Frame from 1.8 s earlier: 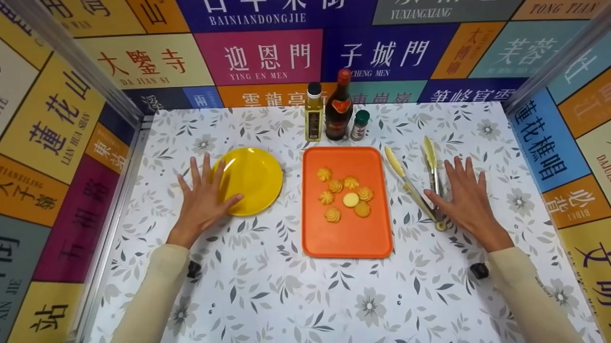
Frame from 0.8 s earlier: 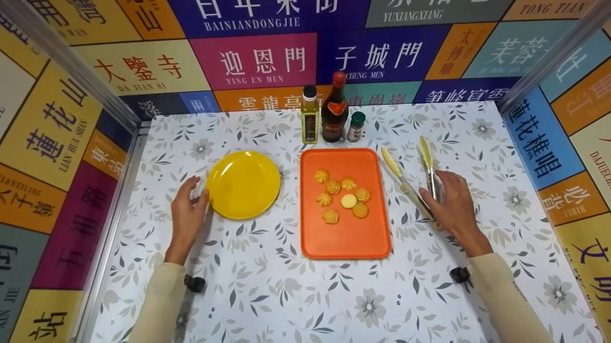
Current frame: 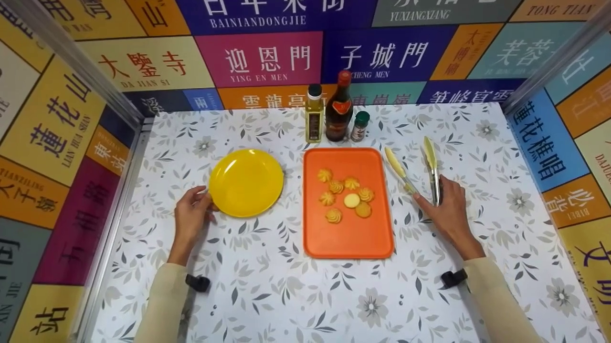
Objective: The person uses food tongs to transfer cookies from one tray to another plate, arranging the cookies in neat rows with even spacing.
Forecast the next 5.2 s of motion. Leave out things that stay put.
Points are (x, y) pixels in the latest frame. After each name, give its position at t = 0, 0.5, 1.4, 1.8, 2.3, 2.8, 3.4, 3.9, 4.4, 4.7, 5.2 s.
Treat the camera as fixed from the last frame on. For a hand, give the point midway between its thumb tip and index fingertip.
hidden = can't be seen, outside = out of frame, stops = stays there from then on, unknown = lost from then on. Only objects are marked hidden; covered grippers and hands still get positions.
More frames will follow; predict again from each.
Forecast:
metal tongs with yellow tips: (422, 184) (422, 184) (422, 184) (421, 184) (427, 181) (429, 179) (430, 179) (424, 178) (417, 178) (409, 182) (396, 188)
right hand: (433, 182) (429, 183) (428, 187) (430, 188) (435, 184) (439, 183) (439, 182) (438, 183) (433, 182) (428, 189) (419, 192)

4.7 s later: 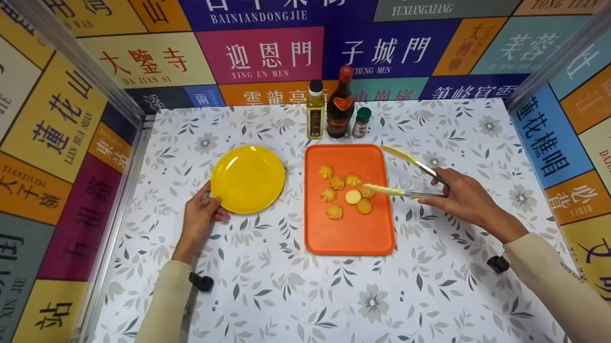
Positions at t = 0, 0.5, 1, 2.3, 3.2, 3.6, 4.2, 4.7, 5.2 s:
metal tongs with yellow tips: (411, 178) (397, 185) (394, 182) (384, 172) (383, 167) (371, 164) (343, 156) (318, 156) (302, 152)
golden star-shaped cookie: (352, 180) (352, 180) (352, 180) (352, 176) (352, 169) (340, 164) (313, 158) (289, 158) (273, 156)
right hand: (429, 185) (421, 188) (415, 183) (404, 172) (403, 168) (393, 164) (366, 156) (344, 158) (324, 152)

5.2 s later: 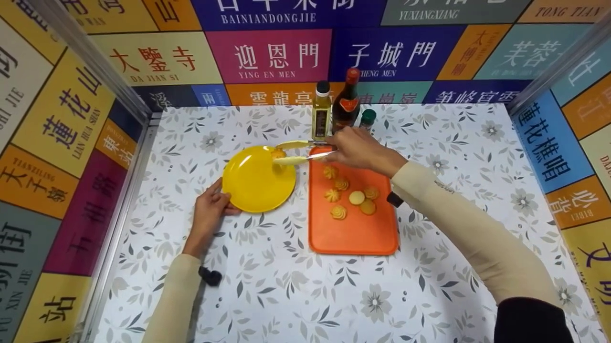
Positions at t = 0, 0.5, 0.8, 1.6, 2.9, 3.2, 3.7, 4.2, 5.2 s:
metal tongs with yellow tips: (307, 152) (294, 143) (290, 142) (275, 156) (271, 164) (270, 164) (270, 163) (279, 160) (312, 158)
golden star-shaped cookie: (279, 155) (266, 146) (262, 145) (250, 161) (248, 171) stops
right hand: (329, 153) (315, 144) (310, 142) (296, 154) (288, 161) (287, 161) (289, 161) (301, 160) (332, 160)

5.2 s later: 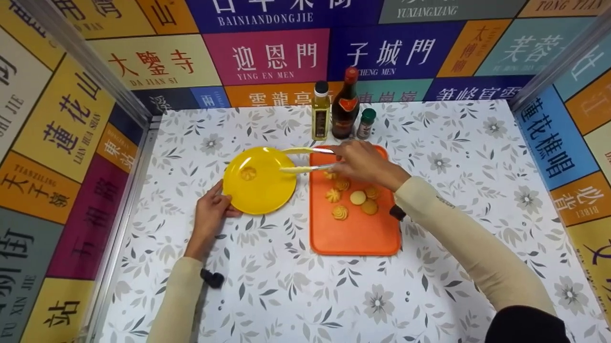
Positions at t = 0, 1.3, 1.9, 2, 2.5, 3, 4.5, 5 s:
metal tongs with yellow tips: (312, 159) (342, 167) (352, 166) (353, 166) (358, 166) stops
right hand: (332, 160) (364, 166) (375, 167) (377, 167) (383, 167) (380, 165) stops

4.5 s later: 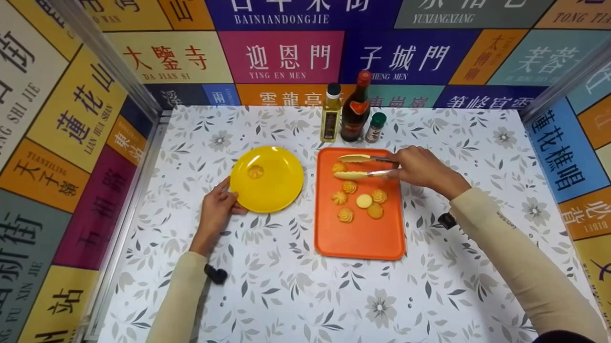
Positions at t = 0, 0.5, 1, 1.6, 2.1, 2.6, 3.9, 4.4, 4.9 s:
metal tongs with yellow tips: (369, 167) (366, 166) (360, 164) (349, 164) (336, 163) (320, 166) (304, 163) (301, 164) (298, 164)
golden star-shaped cookie: (339, 169) (336, 167) (331, 165) (319, 165) (306, 165) (292, 169) (275, 165) stops
right hand: (391, 166) (386, 167) (384, 166) (373, 165) (359, 162) (344, 165) (324, 160) (324, 163) (320, 163)

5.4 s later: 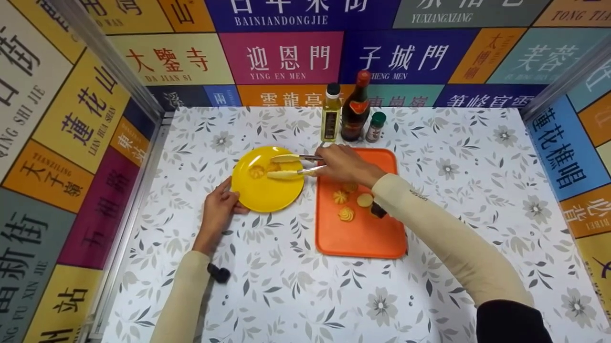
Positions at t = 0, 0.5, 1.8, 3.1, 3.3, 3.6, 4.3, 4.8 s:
metal tongs with yellow tips: (298, 166) (300, 162) (324, 165) (363, 163) (367, 164) (374, 165) (394, 173) (400, 184)
right hand: (320, 164) (324, 164) (347, 166) (385, 164) (392, 166) (398, 168) (414, 177) (421, 188)

